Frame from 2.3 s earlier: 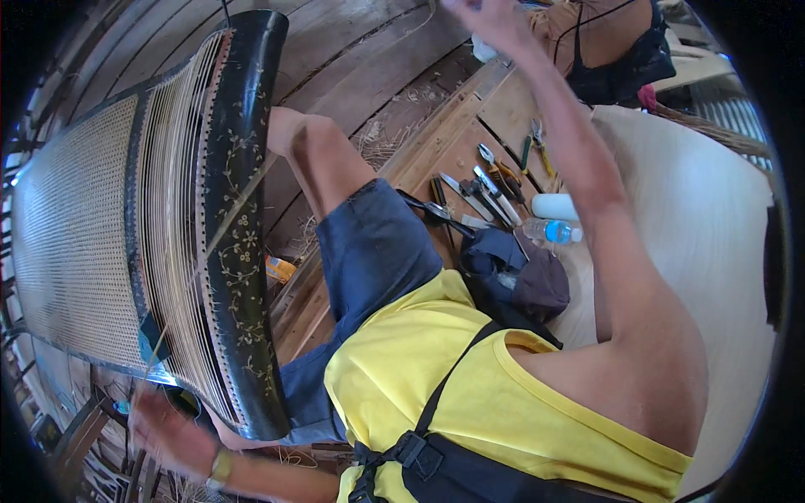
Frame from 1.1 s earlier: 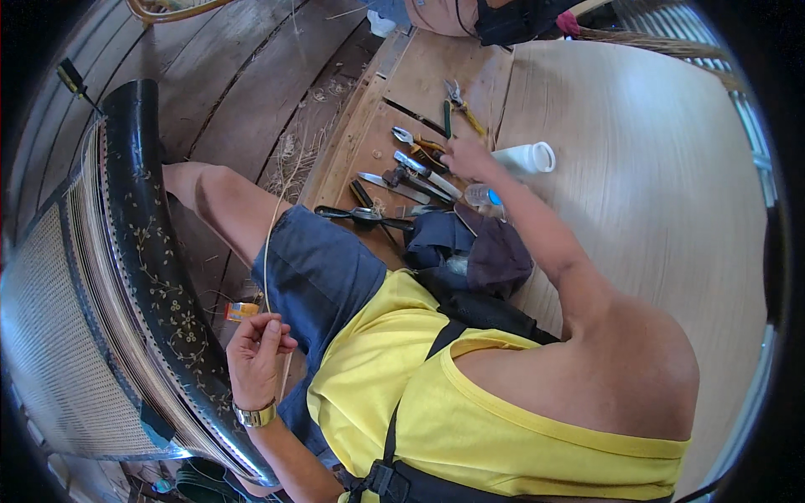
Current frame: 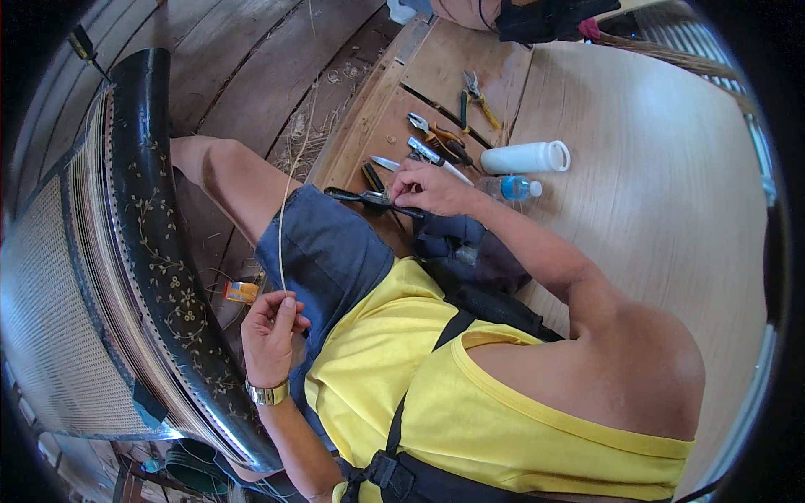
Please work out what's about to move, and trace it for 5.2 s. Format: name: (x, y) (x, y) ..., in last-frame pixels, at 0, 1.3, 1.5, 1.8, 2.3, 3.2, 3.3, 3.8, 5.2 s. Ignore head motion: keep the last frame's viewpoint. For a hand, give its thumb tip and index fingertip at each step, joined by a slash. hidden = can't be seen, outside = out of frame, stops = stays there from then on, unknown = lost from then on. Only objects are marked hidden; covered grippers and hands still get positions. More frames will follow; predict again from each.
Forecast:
long thin rattan strand: (280, 239) (297, 232) (300, 232) (303, 238) (306, 230) (304, 196) (288, 203) (262, 190) (312, 171)
black two-handled spokeshave: (374, 201) (374, 201) (368, 200) (362, 207) (344, 201) (220, 236) (209, 254) (258, 217) (239, 242)
left hand: (290, 299)/(294, 296) (307, 294)/(310, 291) (312, 292)/(317, 291) (315, 295)/(319, 293) (315, 278)/(318, 278) (305, 228)/(313, 228) (284, 224)/(295, 228) (263, 234)/(274, 231) (302, 223)/(301, 230)
right hand: (399, 196)/(396, 192) (385, 187)/(387, 185) (386, 194)/(393, 189) (388, 201)/(399, 200) (382, 184)/(387, 185) (309, 214)/(314, 218) (311, 210)/(314, 211) (330, 186)/(338, 182) (304, 209)/(313, 215)

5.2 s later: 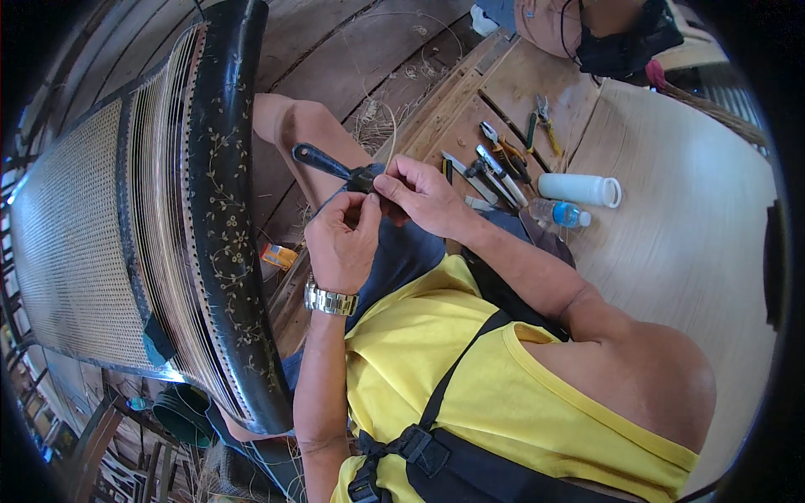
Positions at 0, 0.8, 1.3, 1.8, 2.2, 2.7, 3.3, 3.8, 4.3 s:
long thin rattan strand: (391, 151) (366, 192) (388, 146) (391, 149) (391, 148) (395, 149) (363, 201) (320, 249) (328, 214)
black two-handled spokeshave: (365, 177) (370, 167) (366, 174) (369, 176) (370, 174) (371, 173) (387, 130) (342, 154) (331, 170)
left hand: (372, 196)/(368, 203) (359, 213)/(355, 223) (376, 186)/(373, 193) (375, 188)/(368, 196) (377, 187)/(371, 197) (381, 182)/(372, 196) (331, 274)/(324, 291) (225, 446)/(195, 425) (319, 261)/(316, 279)
right hand: (376, 184)/(382, 192) (379, 163)/(385, 176) (376, 174)/(385, 185) (379, 177)/(388, 189) (379, 175)/(387, 186) (378, 172)/(387, 184) (397, 117)/(400, 134) (355, 145)/(369, 159) (337, 158)/(348, 173)

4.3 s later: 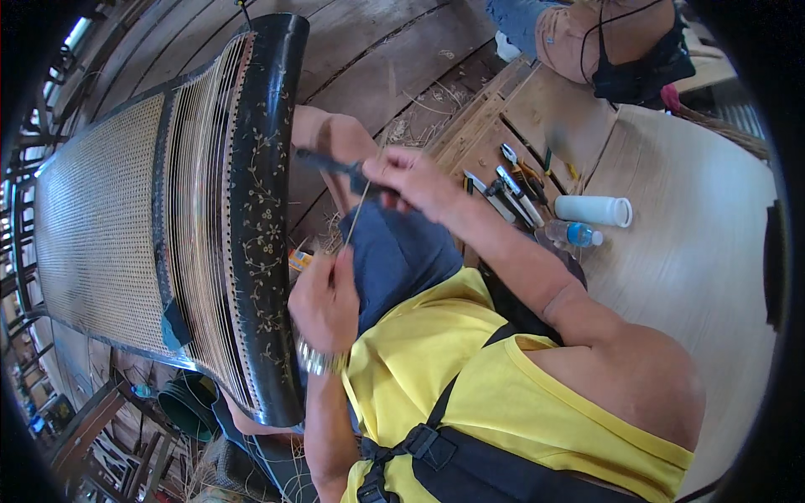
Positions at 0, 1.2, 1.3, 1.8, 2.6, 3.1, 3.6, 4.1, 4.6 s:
long thin rattan strand: (356, 216) (358, 194) (351, 196) (349, 213) (365, 225) (291, 253) (294, 251) (399, 203) (392, 221)
black two-handled spokeshave: (361, 177) (348, 185) (343, 184) (385, 97) (441, 97) (427, 131) (438, 142) (477, 216) (507, 171)
left hand: (345, 258)/(340, 275) (353, 201)/(346, 218) (349, 215)/(341, 230) (243, 450)/(224, 442) (353, 239)/(356, 265) (398, 168)/(399, 172) (426, 208)/(421, 214) (336, 228)/(340, 223) (341, 241)/(344, 234)
right hand: (368, 167)/(376, 182) (355, 174)/(366, 187) (354, 165)/(365, 178) (389, 88)/(401, 102) (440, 96)/(439, 111) (443, 130)/(444, 139) (451, 135)/(451, 146) (480, 213)/(484, 223) (507, 172)/(502, 176)

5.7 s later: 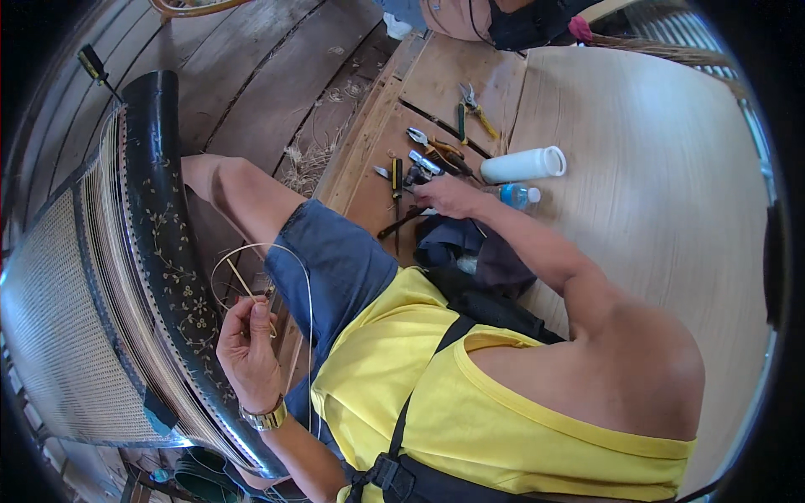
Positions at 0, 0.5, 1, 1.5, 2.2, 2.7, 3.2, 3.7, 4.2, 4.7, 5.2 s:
long thin rattan strand: (302, 264) (299, 270) (285, 261) (290, 258) (289, 261) (292, 259) (225, 321) (224, 331) (194, 330) (187, 316) (209, 413)
snips with green and yellow handles: (470, 109) (460, 106) (464, 89) (301, 239) (443, 82) (467, 104) stops
left hand: (261, 306)/(262, 296) (270, 294)/(267, 280) (280, 287)/(283, 277) (269, 270)/(274, 262) (257, 261)/(263, 257) (214, 263)/(213, 260) (174, 445)/(171, 445) (177, 485)/(175, 483) (157, 460)/(153, 457) outside outside
right hand: (425, 201)/(424, 196) (451, 113)/(484, 105) (455, 99)/(458, 96) (324, 262)/(297, 250) (425, 80)/(446, 80) (267, 212)/(241, 194) (302, 195)/(323, 190) (252, 161)/(242, 157) (275, 195)/(296, 195) outside outside

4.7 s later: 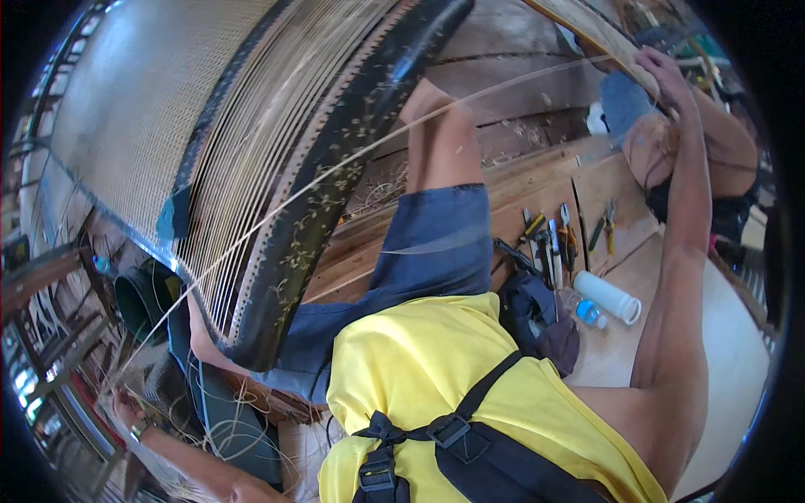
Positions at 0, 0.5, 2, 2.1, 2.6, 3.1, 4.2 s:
long thin rattan strand: (340, 166) (255, 258) (415, 183) (415, 186) (464, 86) (505, 184) (470, 136)
left hand: (111, 386)/(115, 383) (152, 388)/(151, 390) (95, 288)/(93, 271) (93, 289)/(90, 270) (92, 275)/(91, 247) (504, 120)/(507, 76) (458, 146)/(463, 150)
right hand: (638, 57)/(634, 55) outside (564, 91)/(569, 91) (565, 88)/(570, 87) (582, 83)/(582, 79) (623, 131)/(626, 129) (557, 254)/(560, 255)

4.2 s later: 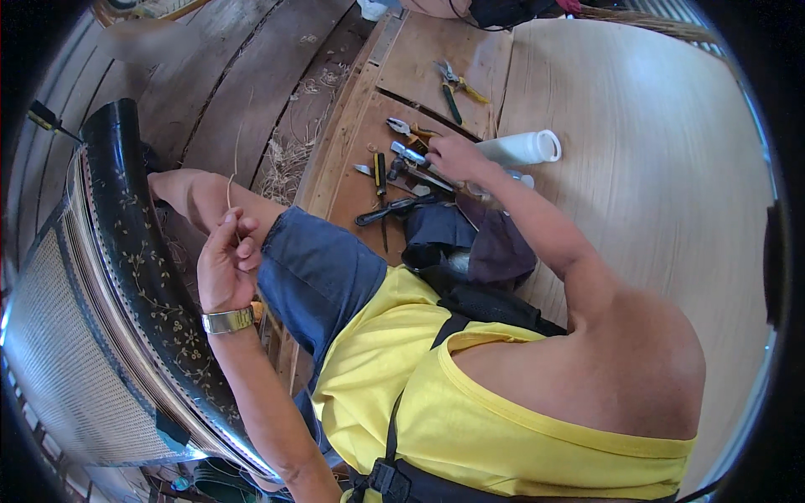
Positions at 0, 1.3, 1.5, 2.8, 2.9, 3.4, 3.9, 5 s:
long thin rattan strand: (230, 195) (234, 204) (236, 210) (255, 237) (256, 240) (261, 237) (306, 211) (310, 241)
black two-handled spokeshave: (400, 207) (400, 207) (400, 207) (401, 205) (402, 206) (399, 192) (311, 198) (291, 238)
left hand: (229, 216)/(239, 210) (244, 240)/(247, 239) (244, 242)/(247, 240) (266, 272)/(269, 272) (266, 272)/(270, 273) (269, 268)/(277, 267) (303, 231)/(317, 234) (312, 264)/(322, 265)
right hand: (430, 158)/(436, 155) (384, 140)/(380, 141) (412, 181)/(398, 174) (420, 201)/(417, 189) (425, 205)/(421, 193) (422, 190)/(413, 178) (344, 203)/(338, 200) (314, 233)/(311, 215)

